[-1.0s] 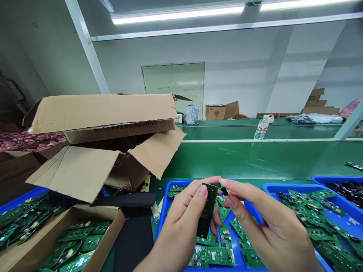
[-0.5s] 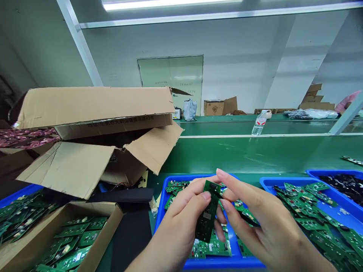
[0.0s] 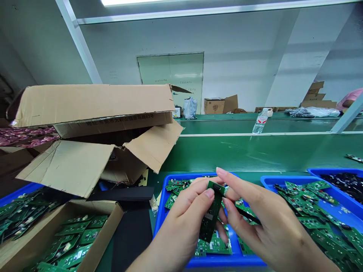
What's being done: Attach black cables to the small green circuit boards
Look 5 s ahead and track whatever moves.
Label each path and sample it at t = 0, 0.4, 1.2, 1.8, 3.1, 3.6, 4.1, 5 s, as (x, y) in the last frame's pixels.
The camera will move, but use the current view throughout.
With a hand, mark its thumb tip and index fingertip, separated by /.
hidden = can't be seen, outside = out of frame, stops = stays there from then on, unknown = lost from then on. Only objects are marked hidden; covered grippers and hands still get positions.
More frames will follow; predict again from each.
small green circuit board: (212, 212) (212, 212) (216, 207) (215, 203) (221, 193) (211, 189) (197, 188) (208, 198)
black cable: (245, 214) (246, 215) (253, 200) (257, 190) (232, 179) (253, 196) (226, 229) (228, 224)
left hand: (217, 191)/(233, 181) (218, 191)/(233, 181) (221, 188)/(235, 193) (221, 191)/(231, 209) (225, 206)/(231, 177) (212, 196)/(223, 172) (193, 192)/(204, 169) (210, 204)/(220, 180)
right hand: (230, 203)/(217, 172) (231, 201)/(217, 173) (241, 192)/(224, 176) (252, 187)/(253, 161) (238, 200)/(234, 209) (249, 251)/(231, 228) unknown

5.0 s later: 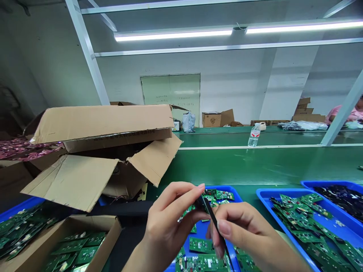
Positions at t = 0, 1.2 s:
small green circuit board: (201, 204) (210, 209)
black cable: (217, 225) (214, 209)
left hand: (204, 211)/(209, 189) (213, 218)/(218, 189)
right hand: (213, 224)/(217, 246) (218, 207)/(219, 209)

